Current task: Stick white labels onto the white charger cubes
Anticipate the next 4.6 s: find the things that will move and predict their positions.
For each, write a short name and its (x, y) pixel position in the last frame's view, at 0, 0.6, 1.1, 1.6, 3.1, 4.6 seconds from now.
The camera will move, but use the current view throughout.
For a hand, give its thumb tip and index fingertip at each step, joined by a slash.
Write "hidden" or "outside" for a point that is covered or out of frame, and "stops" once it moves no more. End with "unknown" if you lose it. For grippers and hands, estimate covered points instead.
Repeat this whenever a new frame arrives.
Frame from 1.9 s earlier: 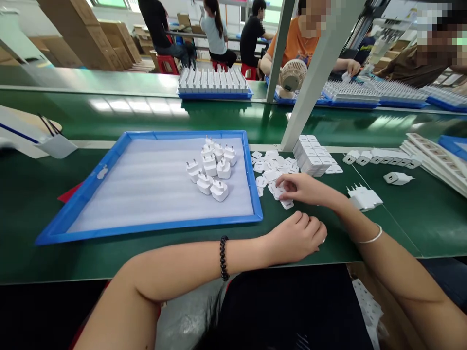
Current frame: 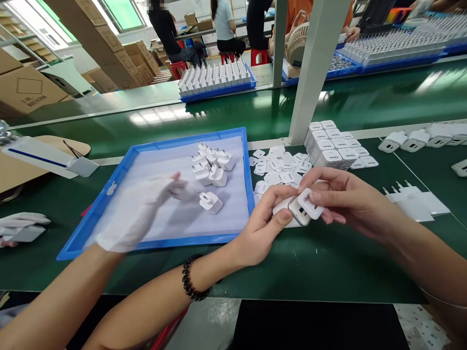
pair of white charger cubes: (293, 210) (291, 211) (293, 212) (295, 213) (285, 231) (224, 181)
pair of white charger cubes: (417, 203) (417, 203) (417, 203) (417, 203) (417, 203) (335, 214)
white square label: (311, 203) (305, 211) (306, 214) (307, 215) (289, 233) hidden
left hand: (293, 210)/(300, 202) (294, 211)/(300, 202) (300, 215)/(305, 201) (300, 212)/(309, 203) (310, 253)/(303, 241) (321, 247)/(339, 211)
right hand: (306, 197)/(304, 195) (297, 217)/(302, 203) (297, 217)/(305, 194) (296, 215)/(309, 198) (285, 200)/(280, 213) (335, 240)/(341, 210)

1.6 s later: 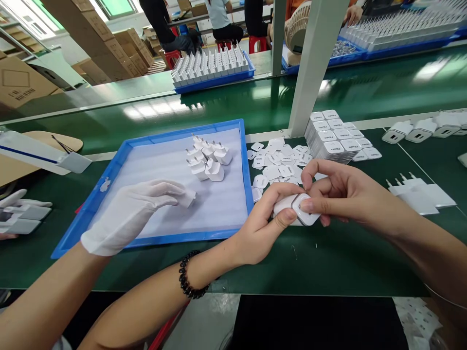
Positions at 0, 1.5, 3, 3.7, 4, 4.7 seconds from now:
pair of white charger cubes: (293, 208) (283, 227) (221, 176) stops
pair of white charger cubes: (422, 195) (422, 195) (334, 206) (283, 187) (287, 194) (283, 193)
white square label: (306, 209) (287, 228) hidden hidden hidden hidden
white square label: hidden hidden hidden (318, 176) (331, 197) (321, 191)
left hand: (299, 208)/(308, 198) (309, 250)/(301, 237) (321, 242)/(340, 206) (307, 211)/(297, 185) (310, 215)/(300, 190) (308, 212)/(297, 186)
right hand: (295, 211)/(309, 192) (283, 195)/(278, 208) (335, 235)/(341, 204) (320, 185)/(316, 176) (324, 200)/(333, 193) (321, 189)/(316, 184)

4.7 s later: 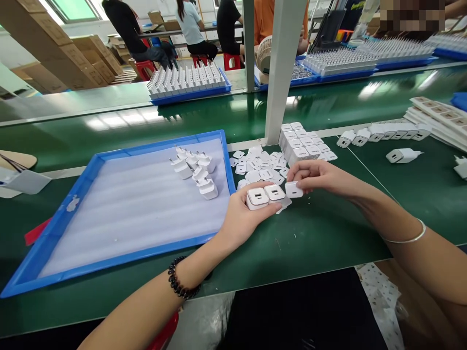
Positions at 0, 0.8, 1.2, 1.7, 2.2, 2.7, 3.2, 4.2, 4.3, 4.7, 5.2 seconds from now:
pair of white charger cubes: (265, 195) (271, 204) (272, 203) (272, 204) (273, 204) (273, 205) (274, 205) (274, 206) (275, 206) (276, 208) (276, 210)
white square label: (294, 190) (289, 202) (285, 201) (285, 201) (285, 201) (285, 202) (286, 202) (286, 205) (286, 205) (287, 207) (289, 211)
left hand: (285, 207)/(275, 187) (291, 217)/(286, 193) (291, 217)/(286, 193) (292, 217)/(286, 193) (293, 219)/(287, 194) (294, 219)/(288, 195) (294, 220)/(289, 196) (295, 222)/(290, 196) (294, 222)/(290, 197) (294, 224)/(292, 200) (297, 229)/(295, 203)
right hand: (293, 188)/(290, 184) (286, 201)/(287, 195) (284, 201)/(289, 194) (283, 202)/(288, 194) (283, 200)/(290, 194) (280, 202)/(288, 197) (279, 203)/(288, 197) (282, 202)/(290, 202) (282, 203)/(290, 203) (280, 203)/(290, 201) (280, 206)/(280, 196)

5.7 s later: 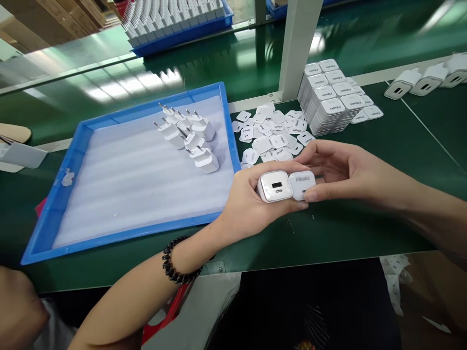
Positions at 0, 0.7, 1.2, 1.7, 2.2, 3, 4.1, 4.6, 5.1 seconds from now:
pair of white charger cubes: (286, 186) (259, 155) (276, 169) (290, 186) (289, 188) (288, 189) (292, 195) (293, 197) (295, 199)
white square label: (303, 185) (271, 147) (289, 164) (303, 181) hidden hidden hidden hidden hidden
white square label: hidden (301, 174) (321, 145) (312, 187) (301, 190) (299, 192) (299, 194) (300, 197) (299, 200)
left hand: (314, 212)/(312, 175) (287, 163)/(271, 139) (305, 186)/(290, 156) (313, 199)/(309, 176) (313, 198)/(309, 180) (315, 200)/(311, 181) (312, 197)/(313, 186) (312, 199)/(314, 188) (305, 198)/(312, 193)
right hand: (303, 204)/(300, 174) (298, 182)/(295, 168) (309, 154)/(295, 153) (307, 192)/(311, 182) (296, 192)/(300, 186) (295, 193)/(298, 187) (293, 199)/(309, 187) (290, 199)/(311, 193) (288, 200)/(306, 188)

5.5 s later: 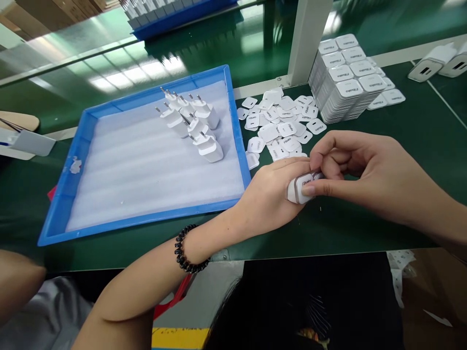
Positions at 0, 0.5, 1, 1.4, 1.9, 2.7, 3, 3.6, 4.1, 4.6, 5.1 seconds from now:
pair of white charger cubes: (301, 189) (311, 190) (312, 196) (309, 203) (295, 182) (172, 117) hidden hidden hidden hidden hidden
pair of white charger cubes: hidden hidden hidden hidden hidden hidden hidden hidden outside (314, 153) (309, 163)
white square label: hidden (328, 182) (330, 188) (327, 204) (312, 178) hidden hidden hidden hidden hidden hidden
white square label: (305, 188) (305, 191) (306, 198) (307, 204) (283, 183) hidden hidden hidden hidden hidden hidden
left hand: (317, 188)/(324, 179) (332, 204)/(338, 182) (332, 203)/(342, 188) (331, 206)/(343, 195) (320, 199)/(316, 159) (136, 120)/(168, 122) (162, 109)/(176, 94) (306, 198)/(317, 193) (315, 186)/(343, 164) (300, 181)/(314, 157) (295, 179)/(298, 155)
right hand: (296, 189)/(315, 176) (294, 198)/(281, 173) (306, 206)/(272, 166) (318, 197)/(277, 166) (316, 141)/(286, 123) outside outside outside outside (304, 180)/(294, 150) (294, 182)/(294, 161)

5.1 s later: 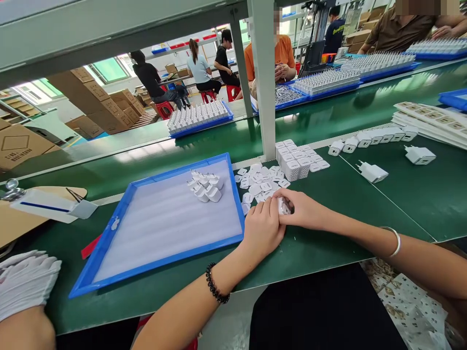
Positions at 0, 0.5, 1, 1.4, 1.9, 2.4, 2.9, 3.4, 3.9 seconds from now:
pair of white charger cubes: (284, 206) (247, 187) (253, 189) (254, 191) (256, 190) (256, 190) (263, 198) (269, 201) (271, 202)
white square label: hidden (278, 212) (280, 213) (280, 213) (284, 214) (286, 207) (289, 190) (290, 184) (288, 191)
left hand: (278, 219)/(278, 202) (261, 189)/(253, 181) (267, 193)/(257, 184) (268, 193)/(258, 184) (269, 193)/(258, 184) (270, 194)/(260, 185) (276, 204)/(267, 190) (281, 209)/(275, 193) (284, 211)/(278, 192)
right hand: (276, 219)/(274, 206) (277, 208)/(278, 198) (278, 216)/(276, 210) (280, 217)/(274, 211) (288, 220)/(284, 212) (283, 216)/(287, 214) (284, 193)/(285, 193) (284, 188)/(287, 187) (287, 198)/(289, 194)

